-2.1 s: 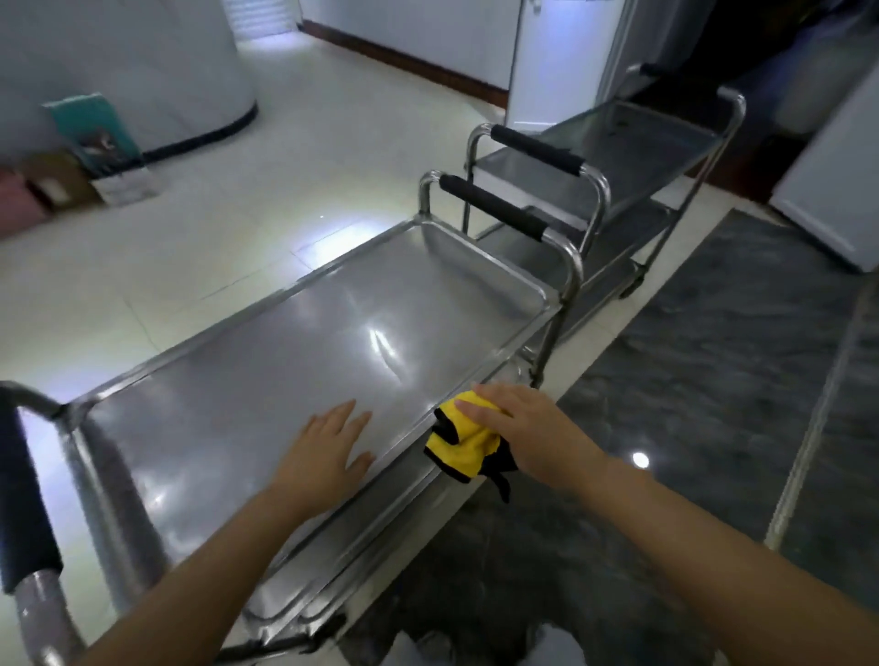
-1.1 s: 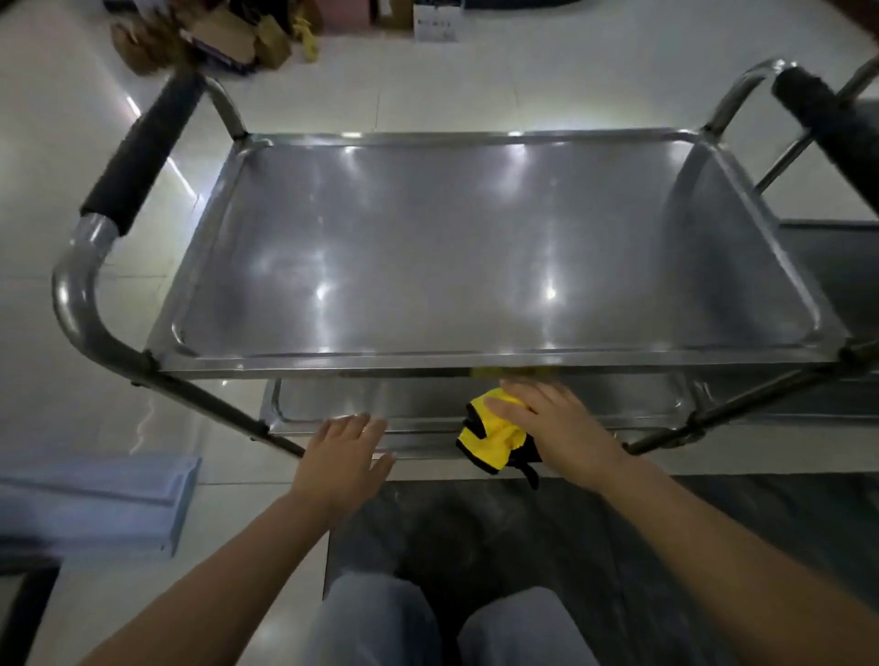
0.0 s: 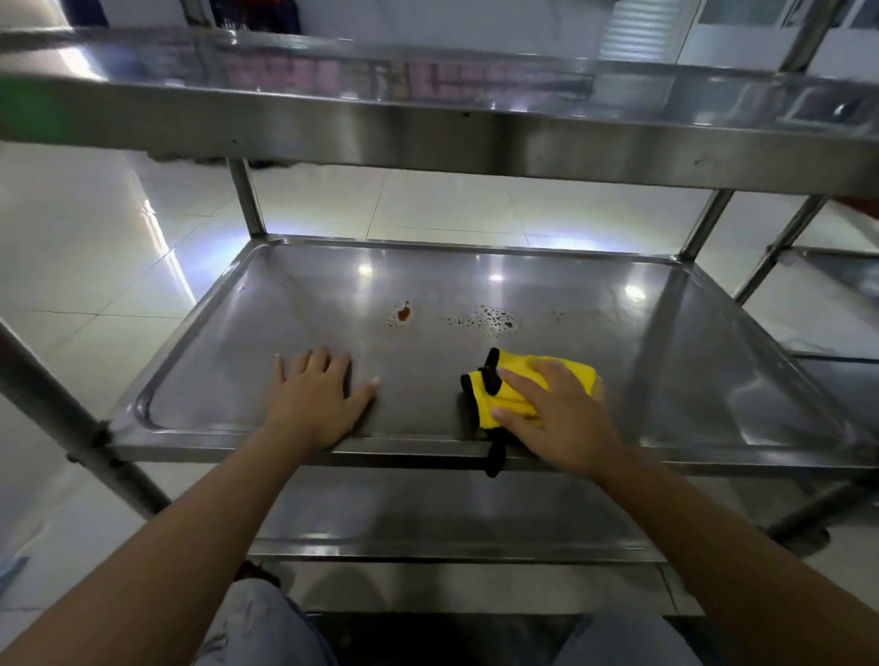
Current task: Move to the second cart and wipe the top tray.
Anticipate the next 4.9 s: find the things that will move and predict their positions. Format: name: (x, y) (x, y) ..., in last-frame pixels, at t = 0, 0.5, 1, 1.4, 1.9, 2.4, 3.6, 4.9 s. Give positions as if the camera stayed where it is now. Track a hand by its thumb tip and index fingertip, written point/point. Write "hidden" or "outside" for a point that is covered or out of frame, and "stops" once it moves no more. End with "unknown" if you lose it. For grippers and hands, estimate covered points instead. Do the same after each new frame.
yellow cleaning cloth with black trim: (525, 389) (520, 369) (402, 334) (423, 364) (443, 313) (400, 332) (415, 302) (598, 302)
left hand: (376, 376)/(349, 352) (367, 380)/(342, 348) (340, 373)/(315, 361) (339, 374)/(313, 355) (338, 371)/(316, 359) (365, 379)/(355, 347) (400, 368)/(384, 349) (502, 369)/(478, 347)
right hand: (498, 405)/(502, 364) (502, 386)/(506, 351) (382, 351)/(387, 320) (405, 380)/(401, 344) (426, 320)/(437, 304) (376, 351)/(386, 315) (394, 316)/(400, 286) (586, 309)/(595, 295)

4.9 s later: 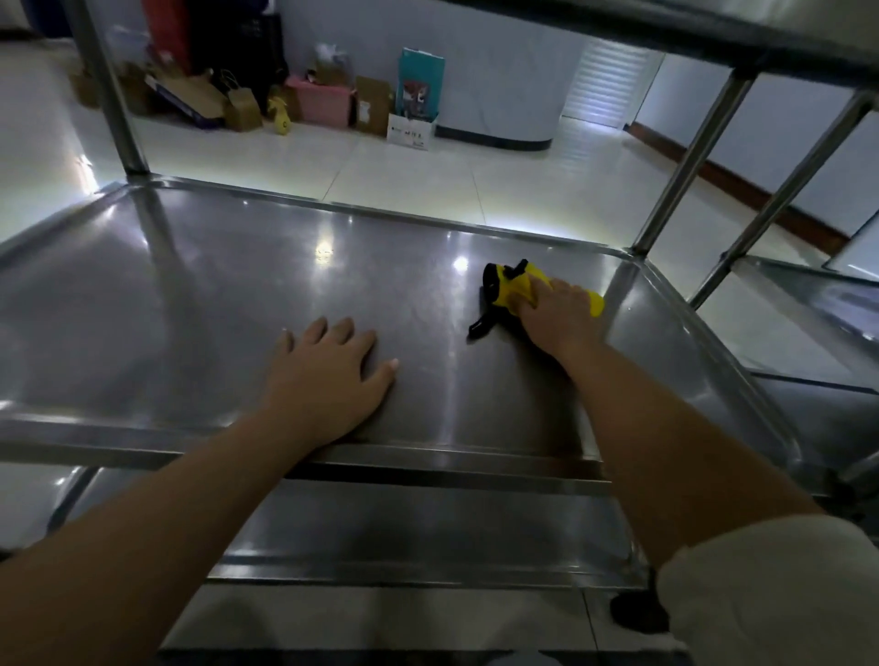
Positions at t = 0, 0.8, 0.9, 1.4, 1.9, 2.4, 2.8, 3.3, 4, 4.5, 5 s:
yellow cleaning cloth with black trim: (533, 291) (564, 325) (574, 306) (648, 349) (676, 408) (403, 395) (469, 384) (163, 357) (46, 309) (19, 312) (44, 340)
left hand: (392, 360)/(373, 331) (478, 369)/(437, 322) (477, 369)/(437, 321) (479, 370)/(435, 322) (443, 382)/(424, 339) (298, 370)/(308, 364) (128, 358)/(146, 344) (39, 364)/(84, 339) outside outside outside
right hand: (517, 297)/(531, 283) (553, 333)/(555, 308) (566, 313)/(568, 295) (635, 358)/(638, 350) (661, 412)/(663, 386) (370, 416)/(375, 366) (447, 398)/(457, 358) (127, 376)/(142, 330) (4, 322)/(34, 285) outside/(1, 295) (49, 355)/(39, 320)

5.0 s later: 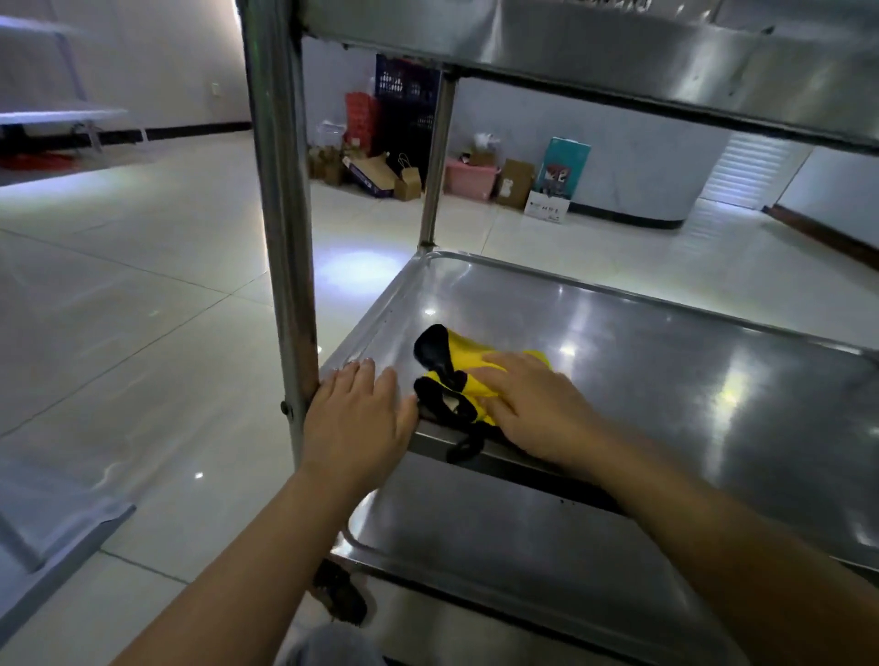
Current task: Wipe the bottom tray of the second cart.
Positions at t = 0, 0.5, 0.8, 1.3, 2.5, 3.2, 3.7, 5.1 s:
yellow cleaning cloth with black trim: (470, 378) (769, 536) outside (623, 612) (654, 576) (580, 536) (555, 537) (520, 516)
left hand: (411, 391)/(393, 373) (614, 509)/(598, 457) (619, 632)/(612, 587) (534, 575)/(518, 529) (540, 586)/(498, 514) (477, 561)/(424, 502) (438, 555)/(360, 505) (437, 547)/(410, 509)
right hand: (479, 390)/(461, 362) (807, 587)/(735, 524) outside (621, 625)/(602, 582) (630, 576)/(643, 554) (552, 527)/(563, 507) (544, 554)/(549, 522) (503, 530)/(507, 499)

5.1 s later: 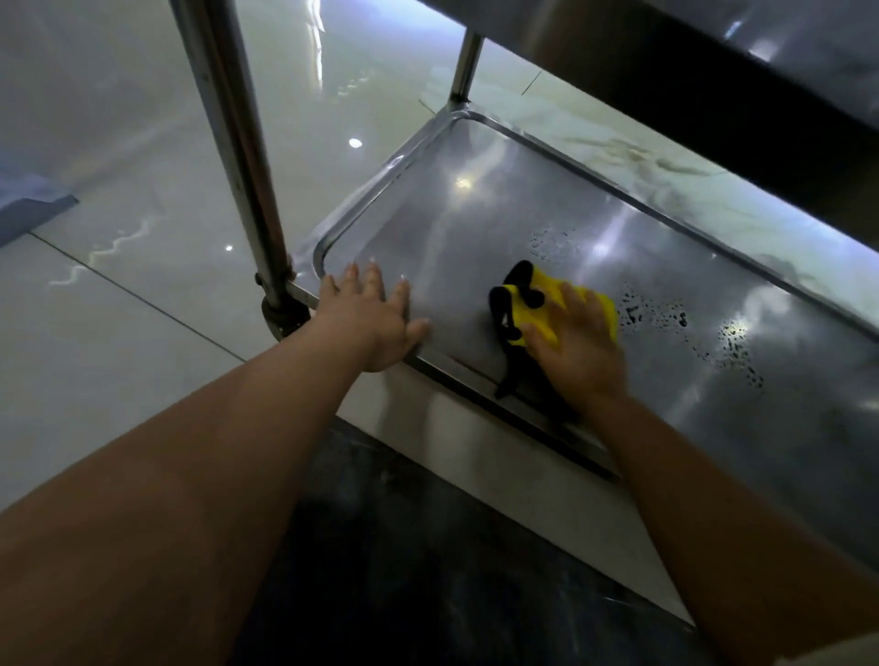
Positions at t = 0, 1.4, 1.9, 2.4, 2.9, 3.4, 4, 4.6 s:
yellow cleaning cloth with black trim: (549, 313) (696, 379) (767, 422) (757, 442) outside (771, 433) (649, 342) outside
left hand: (427, 317)/(403, 268) (563, 370)/(531, 300) (581, 397)/(533, 315) (674, 429)/(604, 353) (682, 433)/(605, 352) (653, 434)/(613, 352) (606, 400)/(572, 346) (617, 410)/(590, 352)
right hand: (522, 322)/(537, 291) (664, 413)/(683, 373) (736, 453)/(758, 414) (708, 464)/(719, 415) (871, 501)/outside (744, 452)/(744, 412) (612, 363)/(612, 324) outside

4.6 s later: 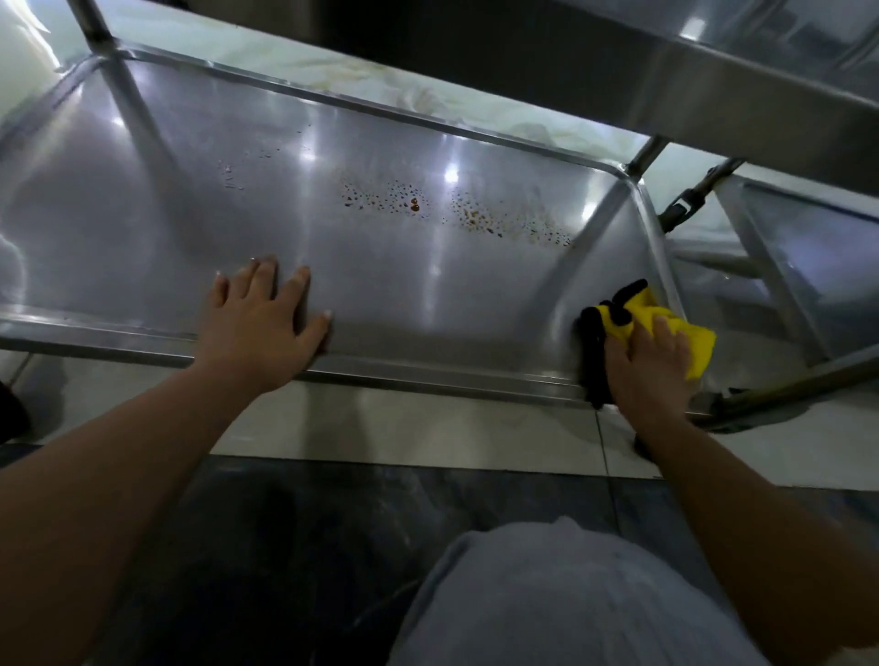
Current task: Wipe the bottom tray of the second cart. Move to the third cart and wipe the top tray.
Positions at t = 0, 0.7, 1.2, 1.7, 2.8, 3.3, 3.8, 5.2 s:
yellow cleaning cloth with black trim: (648, 338) (558, 296) (364, 276) outside hidden hidden hidden outside
left hand: (324, 311)/(300, 266) (258, 314)/(248, 264) (248, 320)/(237, 272) outside unknown
right hand: (611, 340)/(630, 321) (528, 321)/(541, 284) (358, 323)/(332, 279) outside unknown

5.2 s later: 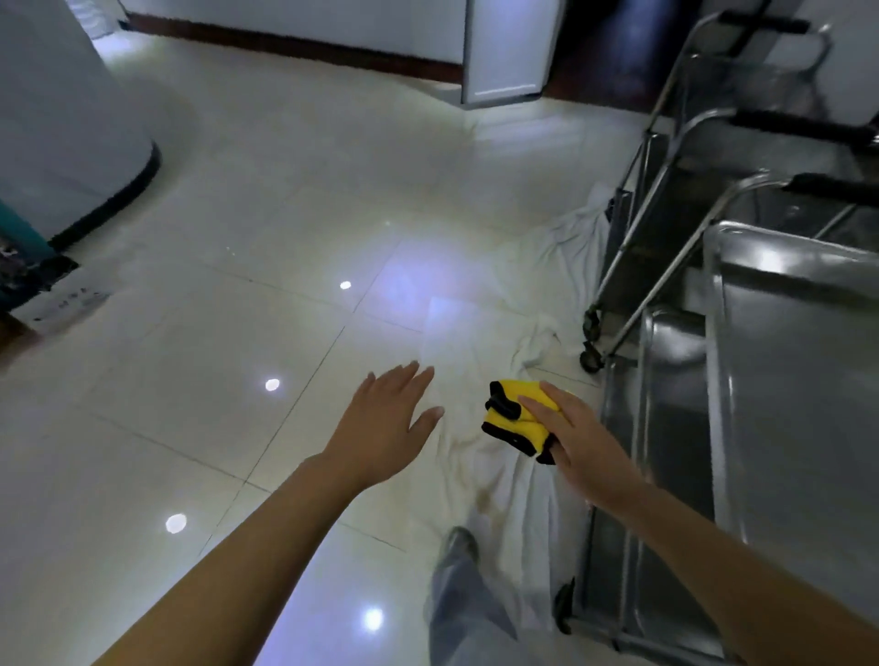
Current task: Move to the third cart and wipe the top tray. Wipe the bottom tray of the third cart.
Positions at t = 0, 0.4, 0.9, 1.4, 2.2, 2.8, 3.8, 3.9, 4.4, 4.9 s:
yellow cleaning cloth with black trim: (523, 417) (592, 317) (617, 280) (660, 314) (666, 402) (682, 402) (629, 390) (616, 405) (622, 489) (629, 528)
left hand: (436, 404)/(429, 361) (515, 272)/(520, 250) (559, 209)/(577, 202) (632, 241)/(648, 242) (659, 354)/(671, 353) (680, 365)/(698, 363) (659, 360)/(664, 364) (643, 367)/(647, 370) (623, 415)/(642, 416) (608, 428)/(633, 423)
right hand: (552, 439)/(530, 399) (606, 339)/(602, 299) (622, 300)/(632, 272) (652, 331)/(678, 308) (648, 409)/(671, 398) (663, 394)/(692, 398) (619, 393)/(629, 384) (606, 407)/(614, 398) (611, 487)/(633, 487) (618, 521)/(638, 532)

